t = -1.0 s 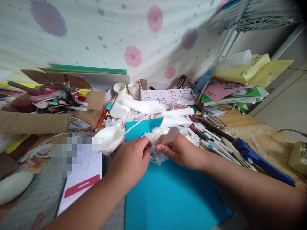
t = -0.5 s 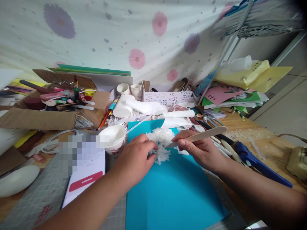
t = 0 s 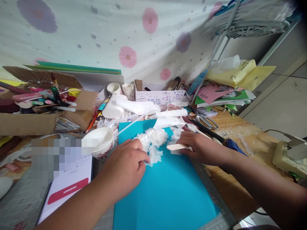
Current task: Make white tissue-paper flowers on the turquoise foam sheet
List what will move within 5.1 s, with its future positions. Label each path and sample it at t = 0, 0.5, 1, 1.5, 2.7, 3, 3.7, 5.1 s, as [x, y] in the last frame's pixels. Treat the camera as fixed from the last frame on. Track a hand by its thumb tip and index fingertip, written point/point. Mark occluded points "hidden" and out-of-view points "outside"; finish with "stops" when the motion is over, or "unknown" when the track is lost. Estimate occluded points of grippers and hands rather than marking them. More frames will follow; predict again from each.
pointed wooden craft stick: [180, 147] [182, 131] [189, 124] [158, 128] [162, 132] [160, 137] [188, 120] [170, 131]
left hand: [139, 159]/[150, 165] [138, 151]/[143, 152] [140, 159]/[152, 154] [140, 160]/[150, 163] [139, 157]/[149, 156] [138, 155]/[140, 162] [140, 160]/[151, 155] [141, 165]/[152, 162]
right hand: [180, 149]/[180, 151] [181, 143]/[179, 142] [181, 134]/[181, 136] [154, 142]/[156, 144] [149, 139]/[152, 148] [148, 146]/[151, 154] [180, 128]/[179, 136] [175, 140]/[174, 139]

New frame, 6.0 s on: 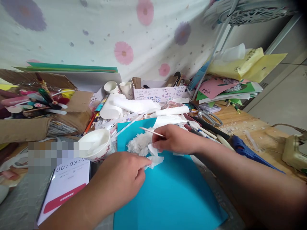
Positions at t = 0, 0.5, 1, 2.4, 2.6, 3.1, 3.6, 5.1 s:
pointed wooden craft stick: [154, 133] [152, 130] [162, 134] [176, 135] [176, 138] [173, 132] [176, 122] [187, 149]
white tissue square: hidden hidden hidden hidden hidden [161, 135] [151, 153] hidden
left hand: [141, 167]/[153, 168] [144, 152]/[143, 153] [142, 155]/[143, 153] [144, 152]/[145, 151] [142, 155]/[143, 158] [141, 160]/[140, 167] [142, 163]/[147, 166] [151, 165]/[157, 148]
right hand: [155, 147]/[156, 149] [153, 139]/[158, 144] [149, 144]/[152, 150] [184, 146]/[177, 141] [183, 143]/[181, 143] [168, 140]/[166, 142] [165, 122]/[162, 134] [190, 152]/[185, 152]

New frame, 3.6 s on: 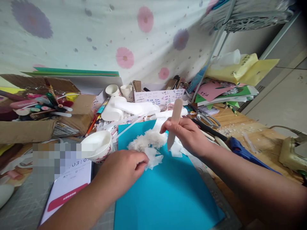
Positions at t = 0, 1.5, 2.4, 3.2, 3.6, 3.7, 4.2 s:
pointed wooden craft stick: [174, 125] [185, 150] [173, 146] [168, 155] [192, 143] [188, 149] [179, 151]
white tissue square: hidden hidden [177, 150] [174, 156] [171, 160] stops
left hand: [142, 163]/[146, 167] [151, 166]/[156, 149] [146, 160]/[150, 159] [149, 161]/[152, 161] [149, 162]/[154, 156] [148, 162]/[153, 155] [145, 163]/[152, 158]
right hand: [164, 124]/[161, 136] [188, 154]/[184, 153] [175, 156]/[173, 149] [168, 156]/[169, 157] [177, 144]/[172, 153] [173, 152]/[168, 155] [166, 155]/[162, 156]

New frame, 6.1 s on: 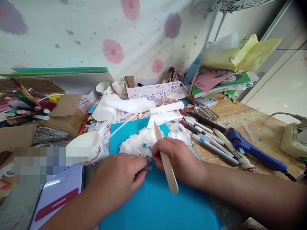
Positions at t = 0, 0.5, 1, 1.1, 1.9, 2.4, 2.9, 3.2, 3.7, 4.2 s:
pointed wooden craft stick: [166, 158] [211, 142] [191, 156] [189, 160] [197, 170] [198, 148] [172, 145] [177, 143] [155, 148] [171, 140]
white tissue square: [163, 159] [163, 159] [163, 159] [163, 159] [163, 159] [163, 159] [165, 155] [164, 155] [155, 156] [147, 157]
left hand: [144, 169]/[147, 172] [141, 168]/[141, 178] [141, 169]/[142, 176] [141, 169]/[142, 176] [141, 166]/[141, 169] [146, 167]/[148, 171] [144, 163]/[144, 159] [142, 163]/[143, 169] stops
right hand: [157, 158]/[156, 161] [185, 135]/[160, 128] [172, 156]/[170, 161] [170, 161]/[169, 163] [175, 168]/[171, 167] [179, 151]/[170, 145] [168, 158]/[165, 151] [168, 153]/[170, 153] [154, 156]/[151, 156] [161, 153]/[160, 146]

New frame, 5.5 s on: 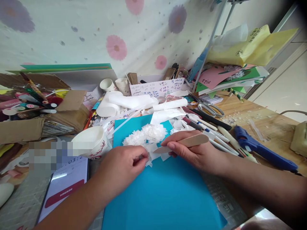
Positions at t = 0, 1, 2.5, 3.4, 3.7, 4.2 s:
pointed wooden craft stick: [181, 144] [185, 142] [181, 180] [169, 194] [167, 192] [164, 193]
left hand: [145, 158]/[147, 163] [139, 146]/[141, 150] [135, 156]/[135, 159] [133, 157]/[137, 161] [134, 157]/[140, 158] [135, 157]/[141, 158]
right hand: [169, 144]/[164, 149] [173, 139]/[167, 146] [167, 176]/[158, 176] [155, 190]/[149, 184] [153, 184]/[148, 181] [148, 184]/[145, 182]

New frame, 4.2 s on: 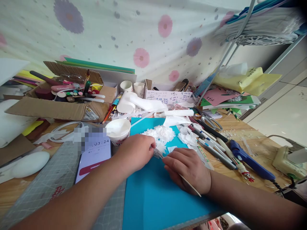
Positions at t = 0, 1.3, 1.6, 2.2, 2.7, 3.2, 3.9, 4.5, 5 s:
pointed wooden craft stick: [179, 174] [212, 146] [189, 150] [185, 144] [178, 150] [194, 146] [187, 179] [182, 177] [201, 168]
white tissue square: [172, 149] [172, 149] [172, 149] [174, 151] [165, 155] [162, 156] [162, 151] hidden hidden
right hand: [167, 167]/[163, 166] [204, 146]/[196, 142] [185, 154]/[182, 155] [182, 148]/[181, 152] [175, 153]/[172, 157] [185, 149]/[175, 138] [176, 175]/[169, 168] [173, 174]/[166, 169] [189, 167]/[178, 161]

